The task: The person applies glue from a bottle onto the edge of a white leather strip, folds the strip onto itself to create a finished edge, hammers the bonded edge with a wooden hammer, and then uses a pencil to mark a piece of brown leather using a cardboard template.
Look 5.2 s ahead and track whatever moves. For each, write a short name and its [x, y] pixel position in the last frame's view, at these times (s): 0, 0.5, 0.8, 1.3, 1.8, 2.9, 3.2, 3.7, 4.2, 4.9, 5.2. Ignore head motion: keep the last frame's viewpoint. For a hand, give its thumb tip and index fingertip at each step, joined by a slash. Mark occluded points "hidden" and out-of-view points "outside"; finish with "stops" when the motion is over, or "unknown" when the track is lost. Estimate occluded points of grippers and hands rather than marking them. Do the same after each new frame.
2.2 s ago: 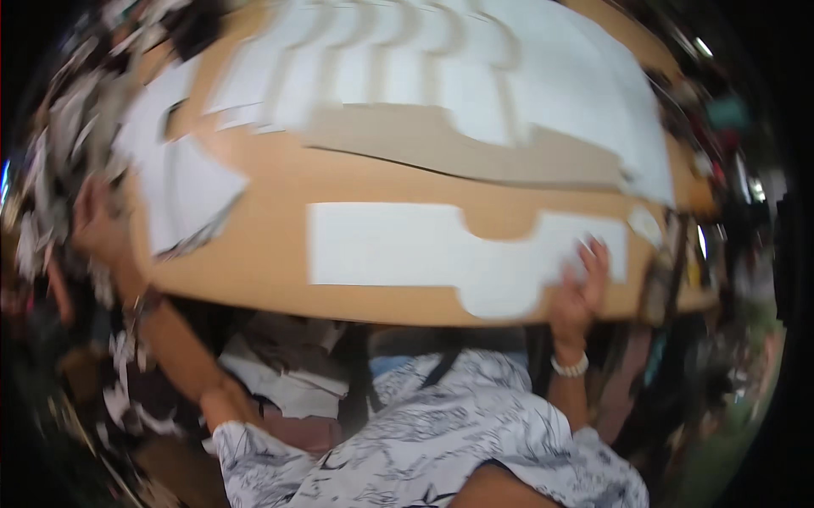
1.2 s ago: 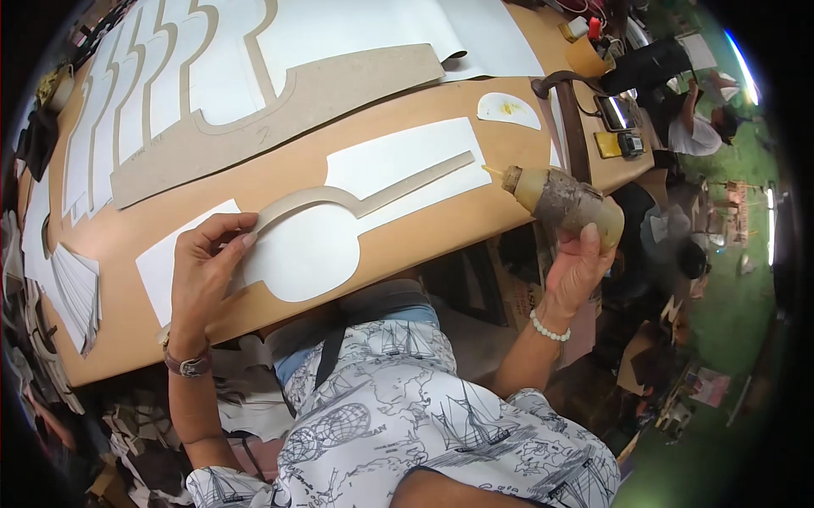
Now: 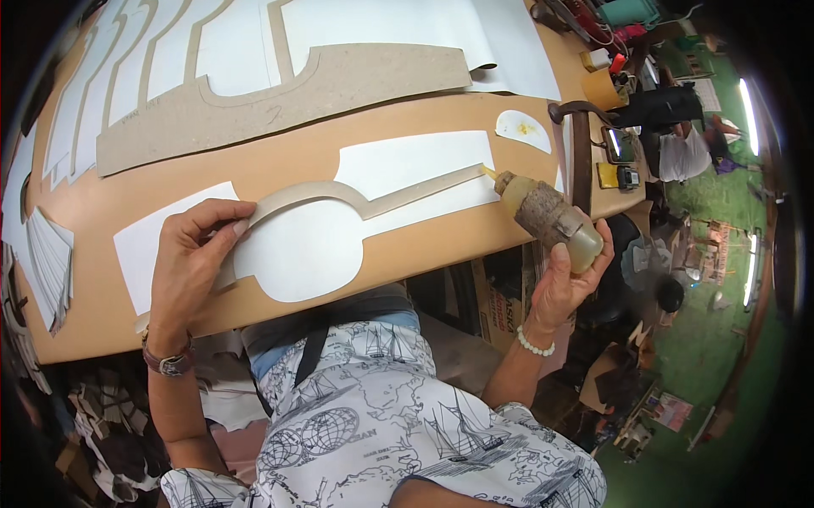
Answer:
narrow beige strip with a curved middle: [305, 190] [305, 191] [304, 190] [308, 190] [303, 190] [353, 181] [349, 179] [333, 182] [333, 183] [323, 186] [313, 187]
glue bottle with yellow nozzle: [551, 218] [550, 217] [548, 216] [519, 228] [435, 265] [487, 299] [477, 297] [420, 269] [321, 292] [243, 368] [157, 386]
left hand: [238, 226]/[249, 211] [235, 228]/[247, 212] [235, 227]/[247, 211] [236, 228]/[246, 211] [237, 226]/[248, 209] [167, 285]/[154, 258] [173, 286]/[153, 258] [177, 286]/[152, 258] [180, 287]/[154, 259] [178, 284]/[158, 260] [167, 307]/[139, 269]
right hand: [557, 245]/[599, 220] [560, 242]/[600, 221] [556, 243]/[600, 220] [524, 262]/[578, 231] [460, 298]/[515, 251] [478, 298]/[526, 277] [468, 293]/[518, 274] [436, 271]/[490, 245] [387, 293]/[437, 250] [352, 345]/[387, 300] [296, 358]/[308, 316]

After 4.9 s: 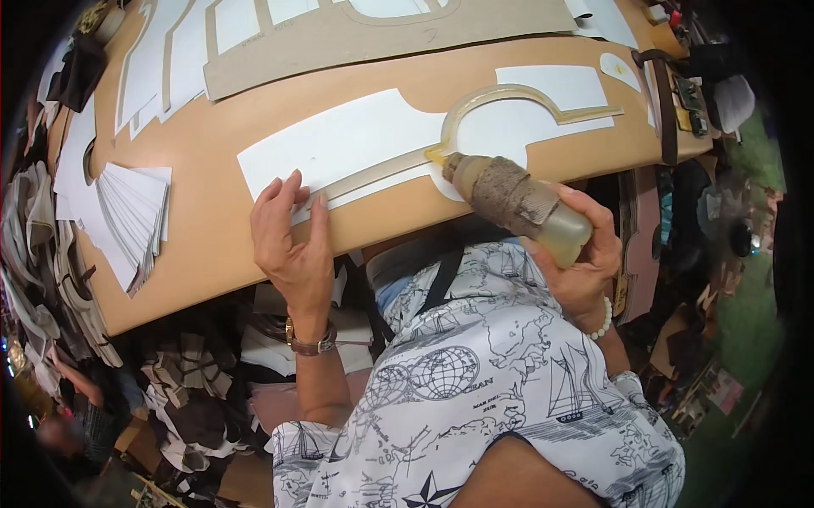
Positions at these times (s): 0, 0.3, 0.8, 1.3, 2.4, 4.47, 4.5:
narrow beige strip with a curved middle: [493, 93] [484, 94] [484, 94] [484, 94] [482, 95] [469, 125] [470, 124]
glue bottle with yellow nozzle: [514, 203] [456, 219] [386, 218] [686, 113] [640, 123] stops
left hand: [315, 201]/[295, 174] [300, 227]/[272, 184] [282, 249]/[222, 213] [259, 235]/[208, 197] [595, 247]/[596, 211] [441, 169]/[467, 140] [441, 169]/[467, 139]
right hand: [517, 243]/[560, 189] [467, 257]/[502, 198] [416, 245]/[430, 176] [696, 150]/[673, 112] [522, 113]/[530, 73] [581, 125]/[583, 103] [578, 123]/[579, 101]

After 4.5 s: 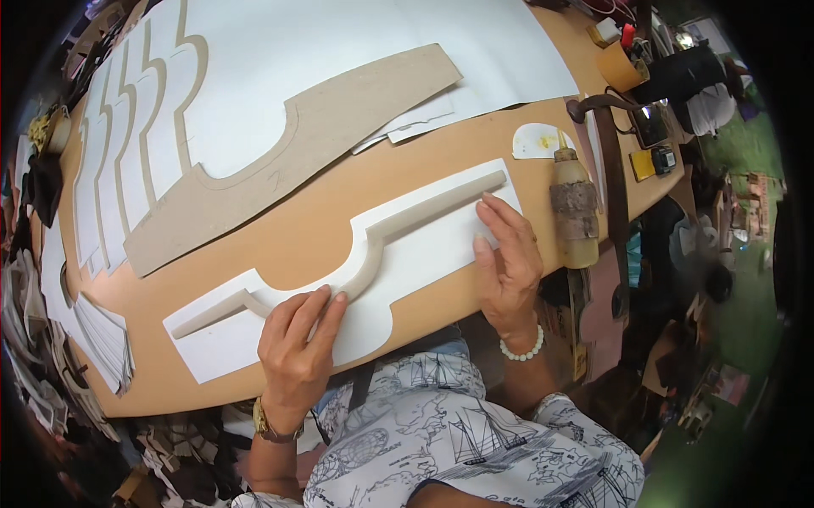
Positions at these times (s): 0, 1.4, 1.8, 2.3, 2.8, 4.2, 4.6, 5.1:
narrow beige strip with a curved middle: [331, 292] [324, 294] [343, 287] [346, 284] [327, 290] [326, 292] stops
left hand: [323, 324]/[339, 296] [329, 327]/[342, 294] [349, 319]/[350, 289] [348, 314]/[348, 287] [328, 319]/[345, 287] [319, 323]/[337, 293] stops
right hand: [481, 239]/[483, 209] [484, 224]/[493, 182] [489, 211]/[491, 176] [491, 210]/[494, 176] [472, 222]/[482, 187] [470, 225]/[482, 187] [477, 218]/[485, 182] [481, 217]/[487, 183]

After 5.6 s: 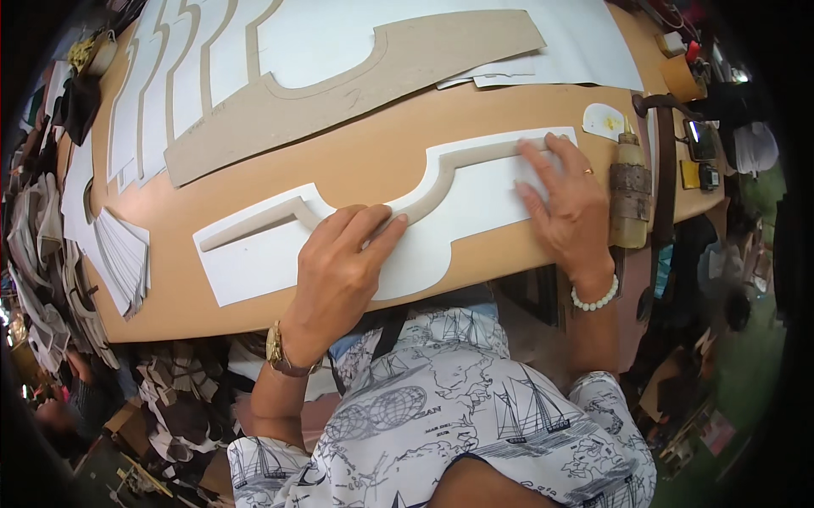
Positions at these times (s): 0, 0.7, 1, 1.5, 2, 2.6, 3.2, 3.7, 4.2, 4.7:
left hand: [369, 246]/[398, 218] [386, 249]/[401, 219] [395, 248]/[406, 217] [260, 256]/[218, 242] [247, 258]/[202, 243] [251, 259]/[207, 240] [242, 262]/[216, 233] [269, 254]/[248, 219] [320, 247]/[288, 205] [336, 253]/[318, 204]
right hand: [524, 179]/[531, 144] [450, 209]/[449, 162] [452, 206]/[457, 156] [459, 202]/[458, 153] stops

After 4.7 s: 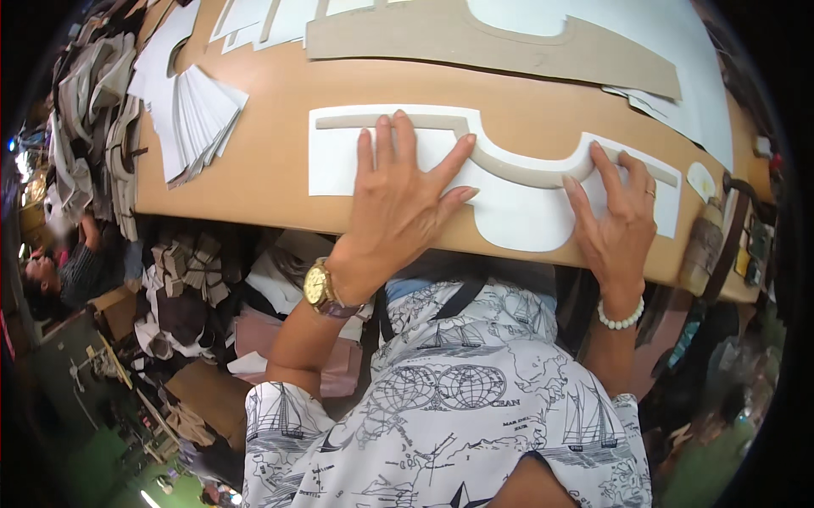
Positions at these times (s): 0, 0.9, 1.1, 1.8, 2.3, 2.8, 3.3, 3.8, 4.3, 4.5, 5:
claw hammer with dark wooden handle: [733, 235] [733, 235] [733, 235] [733, 235] [733, 235] [733, 235] [733, 235] [733, 235] [733, 235] [732, 226] [698, 240]
left hand: [463, 188]/[466, 134] [485, 190]/[499, 156] [559, 167]/[582, 149] [561, 161]/[587, 149] [435, 148]/[436, 89] [356, 158]/[307, 95] [349, 150]/[314, 90] [483, 215]/[487, 146] [367, 139]/[338, 103] [276, 136]/[258, 116] [338, 162]/[278, 114]
right hand: [568, 182]/[597, 147] [573, 168]/[620, 148] [592, 167]/[616, 145] [663, 193]/[665, 178] [474, 160]/[462, 103] [476, 157]/[469, 95] [453, 200]/[464, 141] [556, 208]/[576, 163] [732, 253]/[741, 250] [717, 250]/[727, 251] [672, 279]/[682, 275]

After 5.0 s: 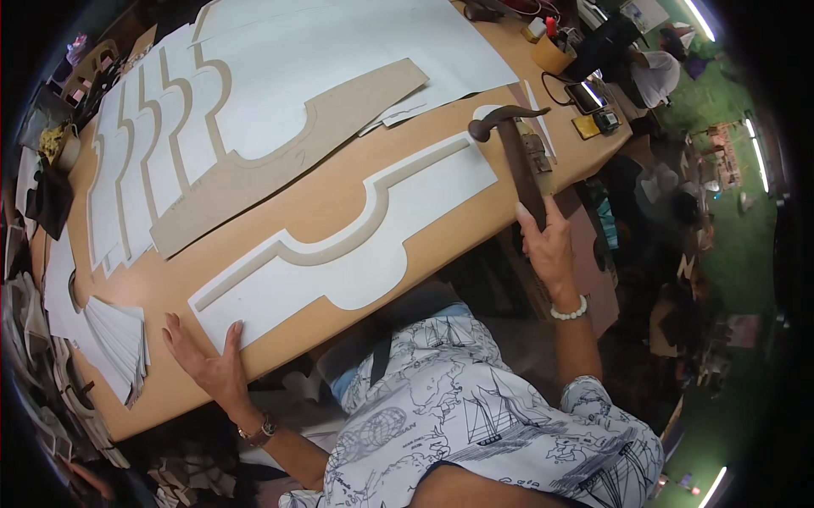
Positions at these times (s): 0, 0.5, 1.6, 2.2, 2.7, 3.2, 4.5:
shaped leather panel, white on one side and pinkish brown on the other: [356, 263] [356, 263] [356, 263] [356, 263] [356, 263] [356, 263] [222, 223]
claw hammer with dark wooden handle: [516, 159] [475, 173] [359, 243] [250, 278] [293, 187] [564, 94] [539, 110]
left hand: [227, 327]/[166, 316] [230, 329]/[172, 317] [238, 324]/[174, 315] [251, 319]/[162, 323] [238, 326]/[176, 320] [206, 328]/[159, 325] [53, 251]/[65, 155]
right hand: [518, 207]/[529, 194] [489, 214]/[504, 209] [392, 288]/[401, 271] [295, 296]/[292, 271] [348, 234]/[358, 209] [559, 123]/[561, 137] [366, 238]/[324, 159]

